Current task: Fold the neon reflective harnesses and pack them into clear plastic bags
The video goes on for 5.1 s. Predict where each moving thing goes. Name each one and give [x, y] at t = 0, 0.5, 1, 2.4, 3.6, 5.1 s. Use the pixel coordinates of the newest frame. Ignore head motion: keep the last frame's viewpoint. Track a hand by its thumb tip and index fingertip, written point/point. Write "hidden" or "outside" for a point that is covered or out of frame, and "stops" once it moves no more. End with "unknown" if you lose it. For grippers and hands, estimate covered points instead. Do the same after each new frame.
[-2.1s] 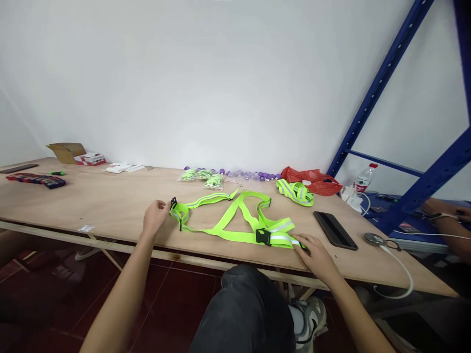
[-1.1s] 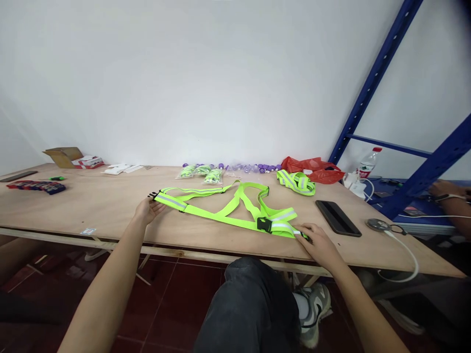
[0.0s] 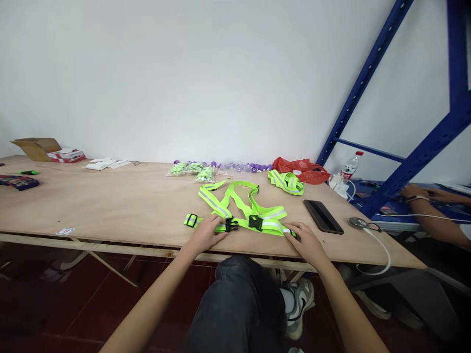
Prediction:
left hand: [227, 231]/[227, 224] [226, 230]/[225, 222] [223, 231]/[224, 225] [234, 225]/[233, 222] [239, 231]/[240, 228] [239, 228]/[236, 223]
right hand: [286, 231]/[281, 225] [267, 232]/[267, 225] [266, 232]/[267, 221] [264, 226]/[261, 218] [271, 221]/[268, 215] [266, 226]/[263, 219]

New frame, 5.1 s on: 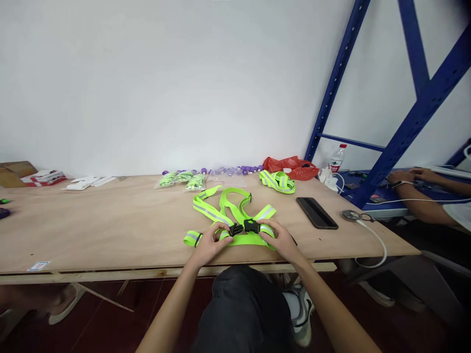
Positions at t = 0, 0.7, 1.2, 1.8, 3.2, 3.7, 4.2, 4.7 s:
left hand: [233, 238]/[229, 232] [230, 236]/[229, 231] [231, 239]/[230, 232] [234, 242]/[233, 232] [218, 249]/[218, 230] [200, 246]/[204, 234] [198, 240]/[201, 228] [192, 242]/[196, 232]
right hand: [261, 232]/[257, 224] [258, 235]/[254, 224] [259, 236]/[252, 226] [256, 238]/[250, 228] [274, 239]/[270, 226] [291, 240]/[286, 231] [297, 222]/[290, 215] [293, 238]/[289, 231]

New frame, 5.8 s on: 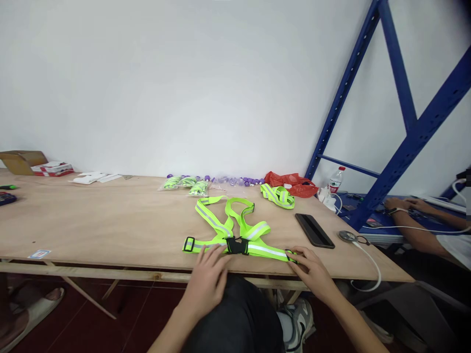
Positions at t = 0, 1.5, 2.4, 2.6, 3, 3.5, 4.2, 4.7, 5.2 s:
neon yellow-green reflective harness with black buckle: [235, 228] [237, 235] [239, 234] [240, 232] [241, 230] [240, 236] [237, 232] stops
left hand: [221, 268]/[233, 257] [242, 280]/[248, 253] [242, 280]/[248, 252] [241, 277]/[248, 253] [239, 277]/[248, 253] [238, 278]/[249, 256] [248, 278]/[248, 255] stops
right hand: [289, 261]/[283, 254] [250, 205]/[253, 207] [258, 198]/[256, 197] [262, 195]/[259, 193] [263, 181]/[262, 178] [255, 195]/[252, 193] [223, 195]/[224, 198] [223, 199]/[222, 200] [228, 213]/[227, 216]

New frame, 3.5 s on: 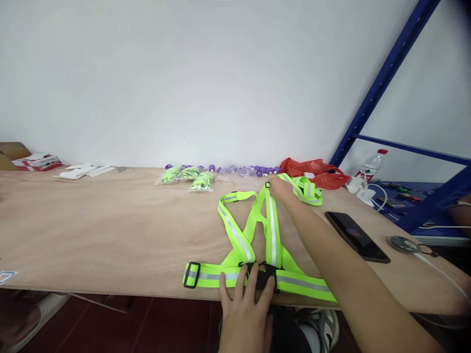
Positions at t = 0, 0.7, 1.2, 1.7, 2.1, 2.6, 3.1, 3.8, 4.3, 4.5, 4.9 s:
left hand: [261, 307]/[274, 277] [275, 311]/[274, 277] [277, 311]/[274, 276] [276, 316]/[273, 276] [277, 319]/[275, 277] [267, 316]/[274, 276] [269, 317]/[274, 276] [276, 317]/[274, 278] [277, 316]/[275, 279] [271, 308]/[274, 277] [266, 302]/[272, 274]
right hand: [272, 188]/[267, 186] [232, 190]/[233, 193] [233, 196]/[231, 196] [239, 213]/[239, 216] [230, 191]/[230, 193] [222, 194]/[225, 200] [235, 200]/[235, 203] [241, 194]/[241, 188] [251, 171]/[250, 167] [247, 175]/[244, 172] [244, 189]/[240, 186]

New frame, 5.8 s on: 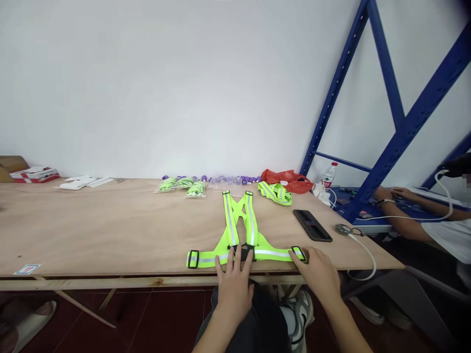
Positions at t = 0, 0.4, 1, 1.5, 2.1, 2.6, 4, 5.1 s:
left hand: [247, 281]/[252, 251] [249, 280]/[252, 251] [250, 280]/[254, 251] [244, 276]/[251, 251] [243, 275]/[252, 252] [245, 279]/[252, 253] [200, 264]/[206, 253] [257, 280]/[261, 253]
right hand: [292, 250]/[300, 250] [294, 255]/[296, 251] [292, 252]/[294, 244] [293, 251]/[296, 242] [296, 250]/[298, 243] [296, 250]/[299, 243] [297, 247]/[298, 243] [273, 238]/[270, 236]

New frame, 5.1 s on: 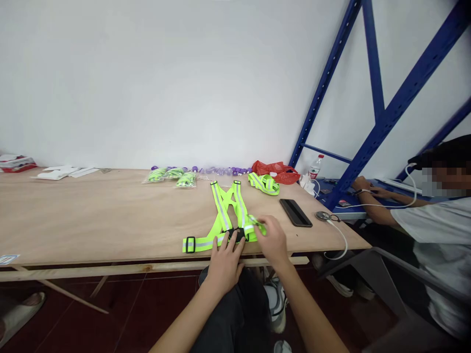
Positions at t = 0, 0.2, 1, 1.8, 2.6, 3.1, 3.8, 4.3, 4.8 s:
left hand: [241, 261]/[246, 238] [239, 258]/[245, 251] [223, 240]/[222, 241] [223, 240]/[223, 230] stops
right hand: [256, 224]/[254, 222] [232, 231]/[229, 232] [249, 235]/[246, 224] [250, 235]/[248, 219] [236, 235]/[230, 224] [251, 235]/[238, 228] [251, 238]/[239, 225] [253, 238]/[241, 220] [255, 242]/[243, 229]

